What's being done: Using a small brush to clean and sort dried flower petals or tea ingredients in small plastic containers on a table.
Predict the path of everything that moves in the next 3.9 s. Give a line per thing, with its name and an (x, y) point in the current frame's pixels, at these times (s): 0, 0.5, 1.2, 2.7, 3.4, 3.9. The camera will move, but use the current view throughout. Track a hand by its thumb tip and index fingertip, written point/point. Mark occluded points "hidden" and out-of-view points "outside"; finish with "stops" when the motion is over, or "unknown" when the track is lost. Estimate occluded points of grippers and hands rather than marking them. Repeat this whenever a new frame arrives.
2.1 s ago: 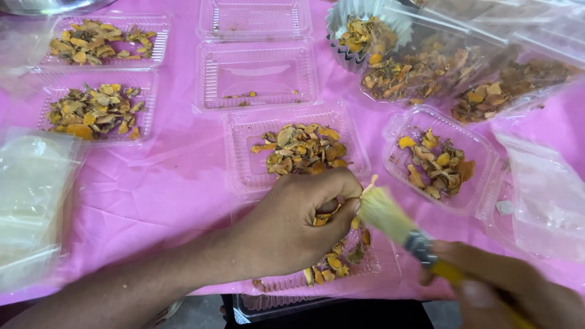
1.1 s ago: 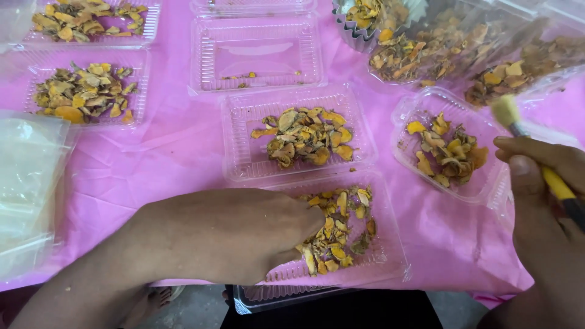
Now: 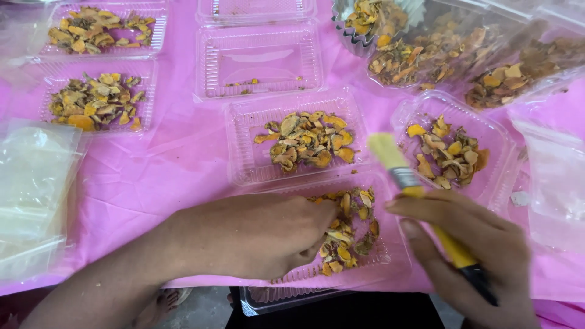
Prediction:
yellow-handled paintbrush: (428, 210) (417, 200) (436, 204) (414, 201) (447, 255) (412, 195)
orange-brown dried root slice: hidden (383, 209) hidden (374, 205) (357, 181) (375, 197)
left hand: (295, 244)/(301, 243) (324, 240)/(322, 238) (333, 220)/(331, 220) (367, 216)/(359, 215) (348, 178)/(314, 198) (365, 195)/(351, 215)
right hand: (408, 233)/(392, 209) (385, 221)/(381, 205) (434, 208)/(405, 200) (385, 213)/(383, 202) (448, 254)/(441, 251) (394, 217)/(380, 182)

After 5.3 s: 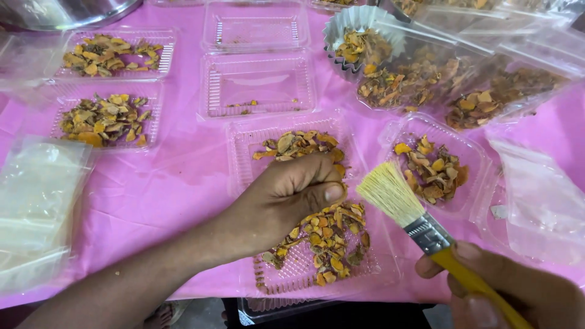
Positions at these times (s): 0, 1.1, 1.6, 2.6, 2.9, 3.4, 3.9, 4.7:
yellow-handled paintbrush: (442, 252) (392, 220) (403, 223) (407, 214) (522, 175) (436, 236) (423, 234) (411, 200)
orange-brown dried root slice: (346, 187) (355, 214) (360, 214) (370, 214) hidden hidden hidden hidden
small yellow dried root slice: hidden hidden hidden hidden hidden hidden (362, 162) (373, 207)
left hand: (340, 189)/(323, 204) (347, 209)/(347, 226) (336, 217)/(323, 221) (352, 233)/(360, 232) (320, 270)/(327, 267) (363, 205)/(345, 222) (354, 163)/(342, 182) (367, 209)/(366, 221)
right hand: (445, 289)/(409, 260) (360, 228)/(372, 220) (370, 237)/(372, 216) (387, 217)/(392, 214) (503, 179)/(494, 174) (459, 269)/(447, 221) (454, 257)/(421, 246) (379, 217)/(381, 212)

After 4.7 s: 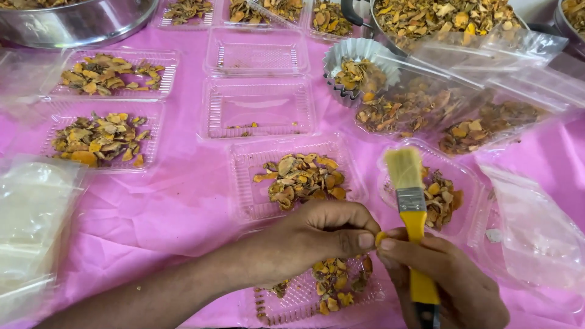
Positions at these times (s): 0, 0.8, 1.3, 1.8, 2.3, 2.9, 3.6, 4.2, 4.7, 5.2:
yellow-handled paintbrush: (417, 233) (465, 287) (448, 272) (468, 227) (449, 229) (419, 244) (455, 285) (410, 246) (413, 267) (422, 294)
small yellow dried root slice: (380, 239) (370, 218) (364, 208) hidden hidden hidden hidden hidden hidden hidden
yellow-tan dried root slice: hidden hidden hidden hidden hidden (385, 240) (367, 223) (377, 238) (375, 246) (357, 226)
left hand: (376, 243)/(373, 253) (363, 215)/(353, 232) (356, 209)/(345, 226) (358, 250)/(350, 253) (322, 252)/(341, 255) (377, 235)/(372, 248) (357, 214)/(345, 235) (370, 236)/(364, 252) (372, 241)/(369, 249) (350, 227)/(343, 233)
right hand: (385, 249)/(388, 245) (450, 280)/(433, 293) (453, 271)/(414, 282) (439, 223)/(444, 219) (424, 250)/(423, 229) (385, 255)/(399, 249) (459, 286)/(441, 291) (381, 253)/(391, 236) (379, 258)/(376, 252) (434, 301)/(421, 292)

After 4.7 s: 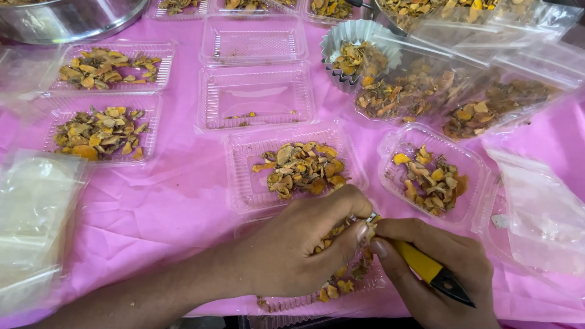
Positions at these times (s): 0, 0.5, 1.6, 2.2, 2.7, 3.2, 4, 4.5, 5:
yellow-handled paintbrush: (409, 253) (421, 280) (525, 174) (441, 215) (408, 230) (469, 283) (412, 230) (444, 257) (478, 215)
yellow-tan dried root slice: (369, 232) (351, 212) hidden hidden hidden hidden hidden hidden hidden
small yellow dried root slice: hidden hidden hidden hidden (382, 231) (365, 210) (377, 244) (361, 198) (382, 218)
left hand: (365, 227)/(362, 236) (344, 214)/(336, 220) (309, 238)/(330, 239) (332, 233)/(337, 248) (376, 230)/(364, 242) (353, 214)/(339, 224) (365, 239)/(359, 253) (353, 204)/(337, 225) (369, 223)/(374, 231)
right hand: (373, 244)/(371, 238) (433, 287)/(420, 279) (521, 204)/(497, 180) (433, 222)/(419, 212) (379, 242)/(382, 229) (475, 273)/(445, 292) (377, 243)/(389, 228) (440, 269)/(420, 240) (478, 252)/(450, 228)

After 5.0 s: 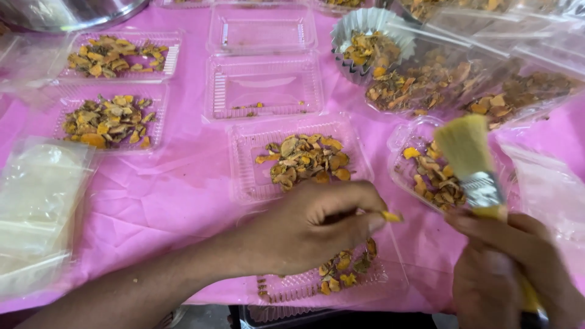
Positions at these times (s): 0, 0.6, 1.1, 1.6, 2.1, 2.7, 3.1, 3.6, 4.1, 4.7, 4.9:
yellow-handled paintbrush: (492, 216) (526, 189) (431, 220) (439, 223) (427, 225) (439, 263) (421, 264) (425, 225) (451, 260) (468, 226) (424, 248)
long thin orange root sliver: hidden hidden (390, 248) (394, 230) (387, 222) (360, 206) (358, 211) (382, 228) (369, 197) (392, 225) (392, 245)
left hand: (378, 221)/(382, 230) (306, 237)/(336, 238) (367, 241)/(360, 244) (367, 229)/(360, 238) (366, 224)/(347, 243) (350, 217)/(340, 229) (351, 216)/(340, 229) (366, 225)/(343, 246) (363, 196)/(353, 217) (374, 218)/(373, 233) (377, 239)/(388, 245)
right hand: (491, 254)/(461, 228) (508, 195)/(490, 178) (405, 248)/(400, 226) (414, 224)/(413, 225) (413, 219)/(406, 217) (463, 280)/(430, 256) (435, 285)/(411, 235) (391, 235)/(398, 220) (470, 256)/(438, 256) (456, 229)/(440, 209) (407, 252)/(403, 240)

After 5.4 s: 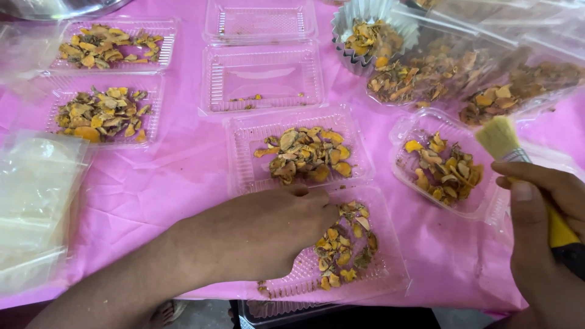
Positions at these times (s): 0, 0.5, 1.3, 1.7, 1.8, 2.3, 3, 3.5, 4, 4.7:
yellow-handled paintbrush: (541, 196) (498, 218) (432, 240) (424, 236) (423, 236) (419, 235) (451, 258) (442, 255) (475, 234) (425, 249)
broad orange dried root slice: hidden hidden hidden hidden hidden hidden (370, 218) (367, 206) (379, 208) (358, 193)
left hand: (281, 231)/(306, 237) (280, 224)/(306, 234) (317, 228)/(320, 228) (282, 228)/(304, 232) (283, 229)/(301, 234) (364, 248)/(346, 253) (357, 211)/(331, 225) (355, 204)/(331, 220) (360, 205)/(330, 220) (356, 191)/(324, 214)
right hand: (525, 182)/(502, 165) (486, 215)/(454, 205) (415, 236)/(400, 226) (409, 240)/(392, 229) (408, 239)/(392, 229) (386, 250)/(383, 225) (438, 274)/(436, 237) (435, 266)/(420, 244) (445, 234)/(434, 215) (427, 283)/(421, 228)

